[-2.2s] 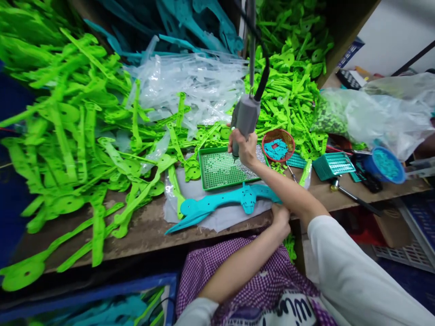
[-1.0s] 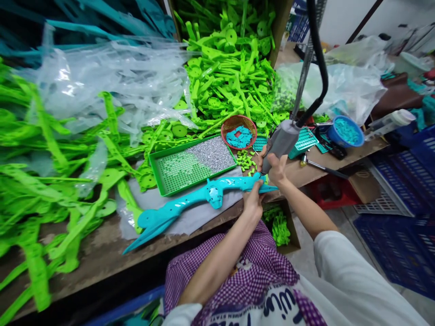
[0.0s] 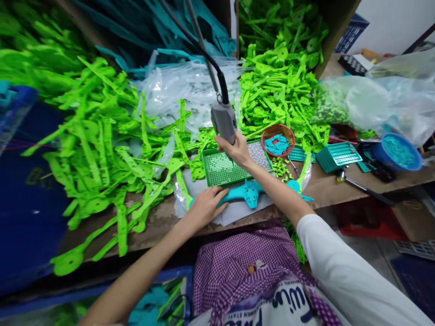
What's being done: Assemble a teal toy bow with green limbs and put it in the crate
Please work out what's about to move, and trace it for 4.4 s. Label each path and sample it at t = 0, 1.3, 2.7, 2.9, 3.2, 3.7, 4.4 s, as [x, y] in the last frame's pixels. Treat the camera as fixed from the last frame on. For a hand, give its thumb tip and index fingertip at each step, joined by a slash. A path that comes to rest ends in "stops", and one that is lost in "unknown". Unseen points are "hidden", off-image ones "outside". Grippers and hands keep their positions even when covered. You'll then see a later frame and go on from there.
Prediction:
teal toy bow with green limbs: [250, 192] [253, 191] [250, 192] [249, 191] [243, 198] [255, 191] [256, 192]
grey electric screwdriver: [224, 123] [318, 136] hidden hidden [403, 171] [293, 137] [193, 138]
left hand: [227, 203]/[230, 192] [229, 202]/[232, 191] [231, 201]/[232, 191] [231, 200]/[231, 190] [235, 199]/[233, 180] [224, 134]/[226, 120] [186, 163]/[142, 140]
right hand: [213, 139]/[221, 141] [295, 149]/[278, 148] unknown

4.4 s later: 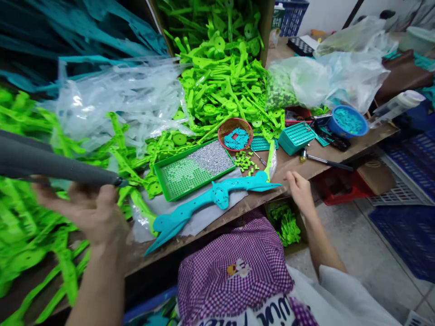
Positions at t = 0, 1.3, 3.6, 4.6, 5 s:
grey electric screwdriver: [48, 163] outside stops
left hand: [117, 186]/[40, 173] [154, 258]/[151, 255] [119, 253]/[120, 254] [232, 182]/[232, 181] [217, 190]/[219, 188]
right hand: [282, 170]/[280, 179] [275, 183]/[275, 190] [291, 110]/[290, 113] [241, 184]/[247, 186] [229, 178]/[241, 181]

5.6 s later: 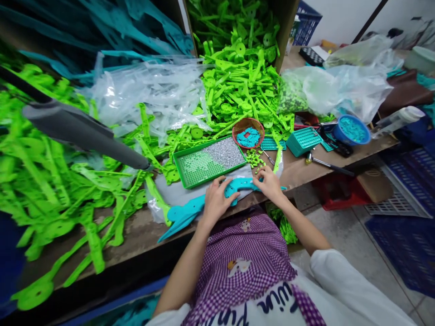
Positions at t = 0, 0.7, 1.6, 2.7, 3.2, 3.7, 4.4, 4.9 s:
teal toy bow with green limbs: [231, 189] [232, 191] [228, 194] [229, 196] [230, 197] [230, 196] [231, 202] [221, 204]
right hand: [256, 179]/[258, 182] [248, 182]/[250, 185] [279, 169]/[281, 170] [284, 175]/[291, 170] [284, 180]/[291, 175] [285, 181]/[291, 176] [292, 191]/[287, 190] [320, 165]/[320, 164]

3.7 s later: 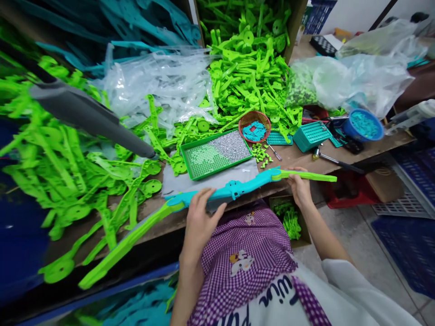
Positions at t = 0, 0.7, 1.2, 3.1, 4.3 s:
teal toy bow with green limbs: [235, 189] [238, 194] [229, 196] hidden [240, 202]
small black-handled hammer: [337, 162] [337, 162] [335, 162] [303, 196] [304, 193]
left hand: [221, 208]/[216, 196] [230, 208]/[236, 192] [222, 208]/[227, 193] unknown
right hand: [290, 176]/[297, 171] [297, 185]/[291, 185] [327, 161]/[327, 160] [299, 182]/[294, 175] [299, 186]/[295, 188]

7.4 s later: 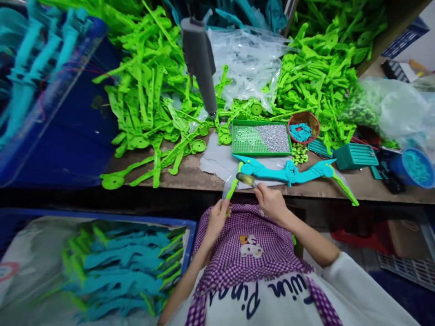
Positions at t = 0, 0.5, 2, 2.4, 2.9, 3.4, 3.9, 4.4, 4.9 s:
teal toy bow with green limbs: [290, 173] [289, 172] [292, 165] [295, 159] [285, 159] [289, 155] [298, 148] [302, 141] [302, 142]
small black-handled hammer: [262, 192] [254, 194] [298, 195] [316, 184] [341, 177] stops
left hand: [228, 200]/[231, 208] [227, 196]/[230, 202] [195, 179]/[198, 194] [186, 159]/[196, 174] [188, 177]/[198, 184] [256, 169]/[249, 156] [255, 171]/[247, 165] [232, 152]/[228, 143] [235, 153]/[232, 145]
right hand: [254, 190]/[257, 192] [249, 189]/[252, 193] [284, 193]/[286, 193] [292, 181]/[294, 181] [266, 161]/[262, 156] [275, 162]/[271, 152] [291, 163]/[281, 165] [261, 154]/[250, 153] [255, 163]/[247, 163]

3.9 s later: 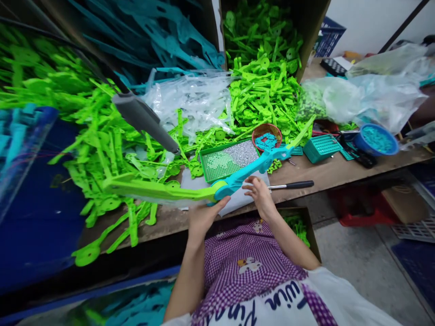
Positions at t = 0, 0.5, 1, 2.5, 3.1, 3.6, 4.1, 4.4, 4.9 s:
teal toy bow with green limbs: [262, 161] [261, 156] [260, 156] [261, 158] [252, 161] [243, 187] [212, 178] [201, 177] [202, 189]
left hand: [228, 196]/[221, 192] [194, 190]/[191, 180] [198, 189]/[196, 181] [209, 188]/[209, 189] [180, 191]/[189, 187] [141, 208]/[155, 204] [128, 232]/[155, 228] [252, 195]/[246, 188] [267, 191]/[260, 181]
right hand: [258, 178]/[253, 181] [225, 181]/[220, 180] [222, 192]/[219, 191] [230, 190]/[224, 194] [281, 168]/[277, 167] [294, 136]/[290, 145] [321, 141]/[303, 149] [309, 143]/[292, 150] [321, 154]/[300, 159]

